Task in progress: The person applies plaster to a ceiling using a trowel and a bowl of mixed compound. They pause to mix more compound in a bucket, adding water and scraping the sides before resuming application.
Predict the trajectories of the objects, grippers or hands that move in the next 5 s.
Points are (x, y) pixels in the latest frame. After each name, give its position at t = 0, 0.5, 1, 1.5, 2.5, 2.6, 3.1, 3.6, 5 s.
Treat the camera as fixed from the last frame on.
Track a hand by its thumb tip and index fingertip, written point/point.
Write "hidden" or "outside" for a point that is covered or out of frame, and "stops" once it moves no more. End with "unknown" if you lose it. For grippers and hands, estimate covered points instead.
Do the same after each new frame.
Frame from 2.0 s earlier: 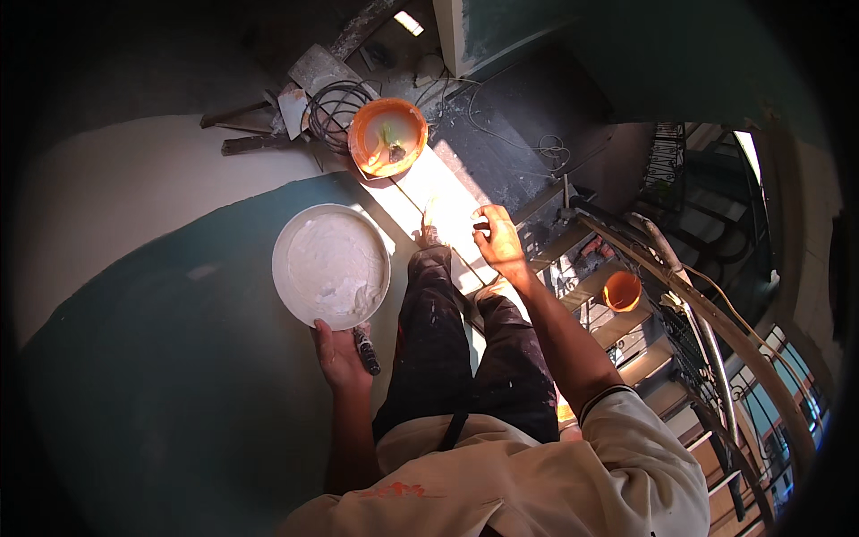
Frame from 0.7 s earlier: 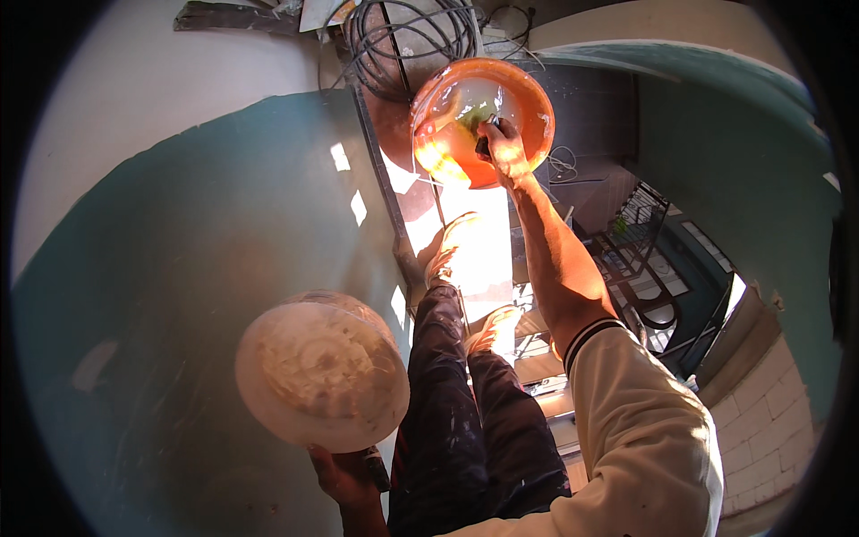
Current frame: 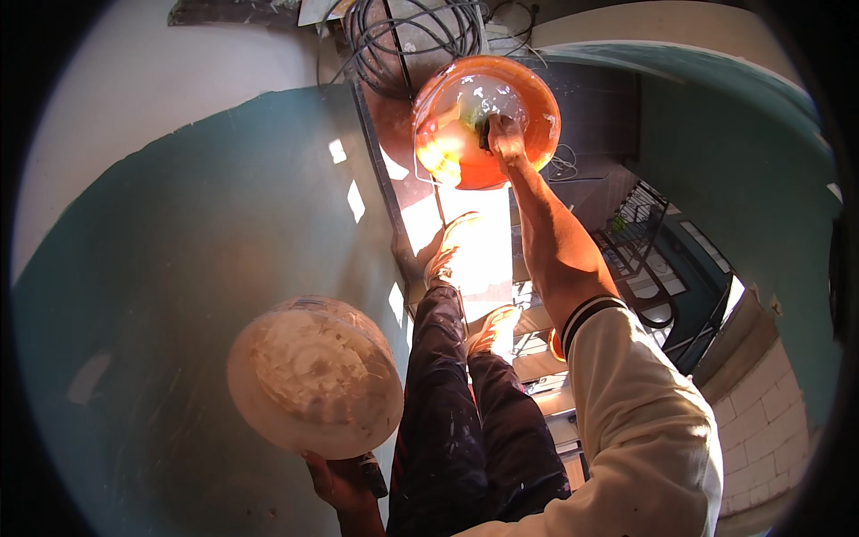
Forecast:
white bowl of plaster: (315, 379) (315, 370) (293, 364) (447, 500) hidden hidden hidden hidden hidden
small black flat scraper: (485, 132) (500, 126) (546, 150) (706, 467) hidden hidden hidden hidden hidden
left hand: (297, 451)/(302, 408) (292, 446)/(302, 407) (276, 449)/(296, 397) (700, 464)/(690, 396) outside/(716, 518) outside/(715, 520) outside/(714, 525) unknown
right hand: (491, 118)/(488, 125) (490, 127)/(507, 118) (544, 148)/(550, 120) (705, 470)/(713, 466) unknown

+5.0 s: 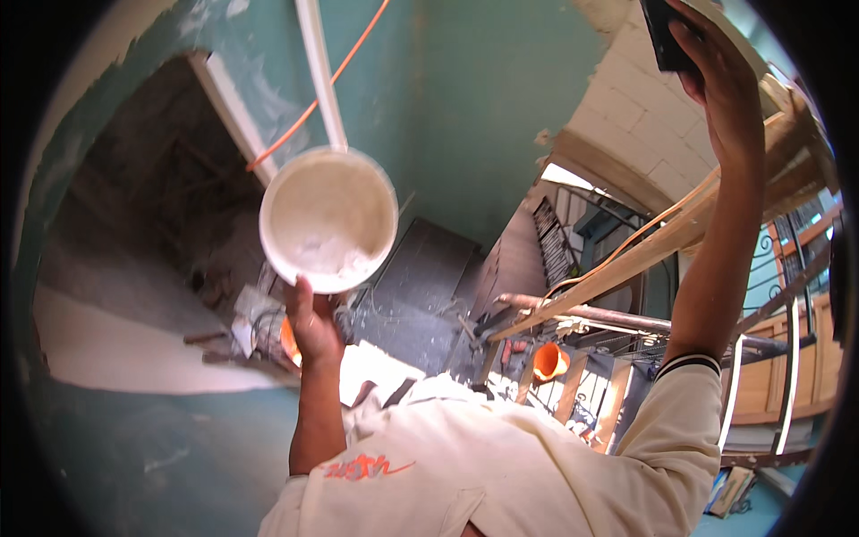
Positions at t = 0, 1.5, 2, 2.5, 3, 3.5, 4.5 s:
white bowl of plaster: (329, 222) (312, 244) (291, 232) (295, 236) (293, 241) (302, 240) (300, 248)
small black flat scraper: (670, 35) (721, 58) hidden hidden hidden hidden hidden
left hand: (292, 284)/(298, 260) (281, 276)/(284, 270) (272, 282)/(274, 284) (275, 287)/(281, 288) (272, 294)/(275, 290) (283, 289)/(289, 289) (281, 297)/(282, 293)
right hand: (676, 27)/(660, 10) (723, 69)/(728, 67) unknown

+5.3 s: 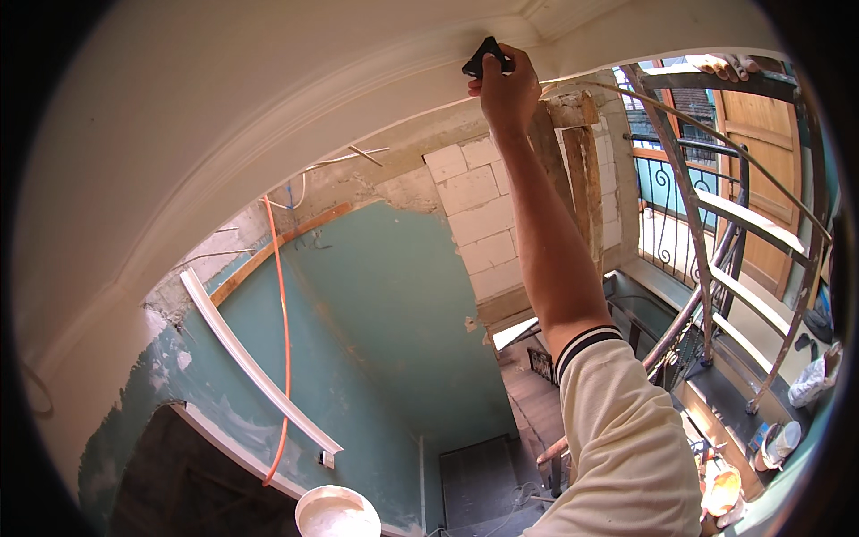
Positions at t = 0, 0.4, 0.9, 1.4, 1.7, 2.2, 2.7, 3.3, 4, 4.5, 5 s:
white bowl of plaster: (337, 517) (342, 514) (351, 515) (346, 519) (348, 516) (349, 514) (349, 512) (353, 508) stops
small black flat scraper: (486, 58) (422, 74) (461, 57) (445, 66) (467, 58) (460, 68) (489, 53) (471, 56) (490, 53) (548, 38) (540, 28)
left hand: outside outside outside outside outside outside outside stops
right hand: (487, 54)/(492, 48) (436, 65)/(440, 57) (461, 52)/(468, 45) (451, 57)/(456, 50) (467, 56)/(471, 49) (470, 59)/(474, 51) (496, 47)/(499, 40) (476, 51)/(481, 44) (496, 46)/(500, 39) (543, 44)/(557, 34) (537, 36)/(546, 23)

